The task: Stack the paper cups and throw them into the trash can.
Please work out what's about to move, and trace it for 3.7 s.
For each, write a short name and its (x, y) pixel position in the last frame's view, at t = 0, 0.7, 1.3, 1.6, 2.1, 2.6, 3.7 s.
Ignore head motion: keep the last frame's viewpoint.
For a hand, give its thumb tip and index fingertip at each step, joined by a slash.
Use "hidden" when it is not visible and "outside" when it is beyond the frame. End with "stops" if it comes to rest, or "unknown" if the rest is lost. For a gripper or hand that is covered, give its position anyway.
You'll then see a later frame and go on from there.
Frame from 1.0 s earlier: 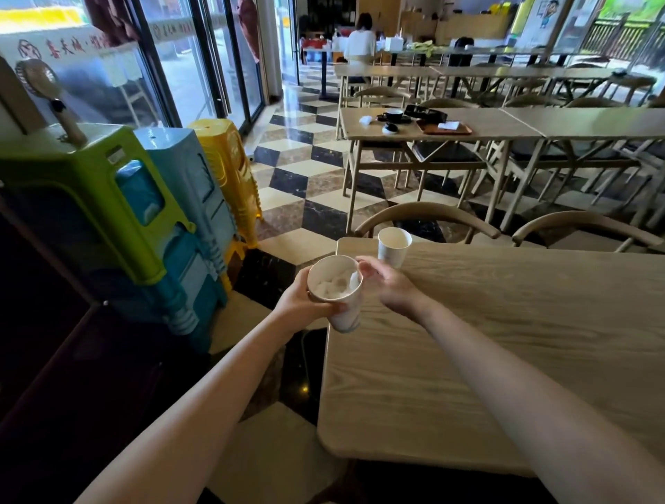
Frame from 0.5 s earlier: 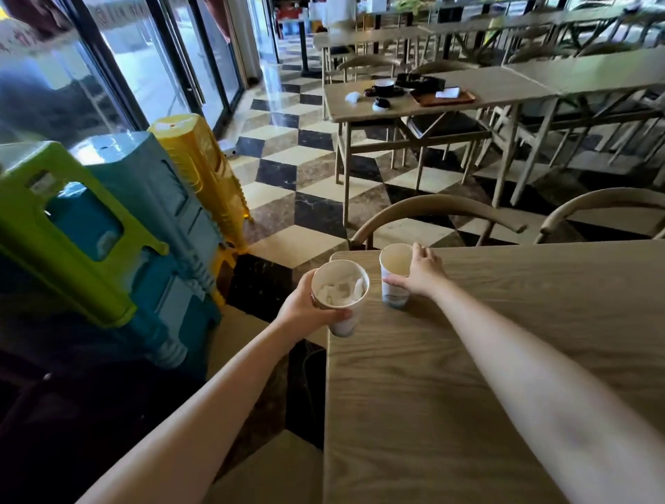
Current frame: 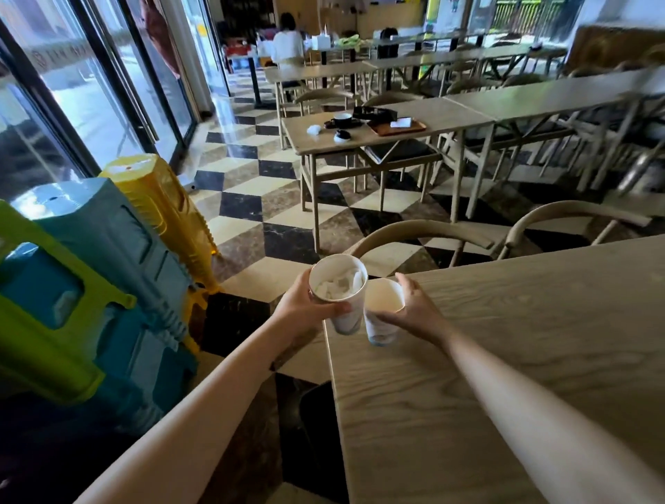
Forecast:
white paper cup with crumpled tissue: (340, 291) (245, 186) (282, 195) (293, 211) (304, 239) (296, 331) (343, 437)
white paper cup with blue print: (382, 311) (284, 272) (290, 257) (296, 256) (309, 271) (295, 354) hidden
left hand: (351, 309)/(327, 270) (236, 209)/(238, 156) (275, 218)/(285, 170) (286, 243)/(303, 218) (316, 275)/(300, 205) (280, 322)/(289, 323) (332, 430)/(328, 425)
right hand: (373, 314)/(397, 273) (275, 279)/(298, 221) (271, 247)/(306, 193) (275, 234)/(316, 158) (321, 209)/(313, 193) (308, 305)/(318, 300) (329, 362)/(343, 331)

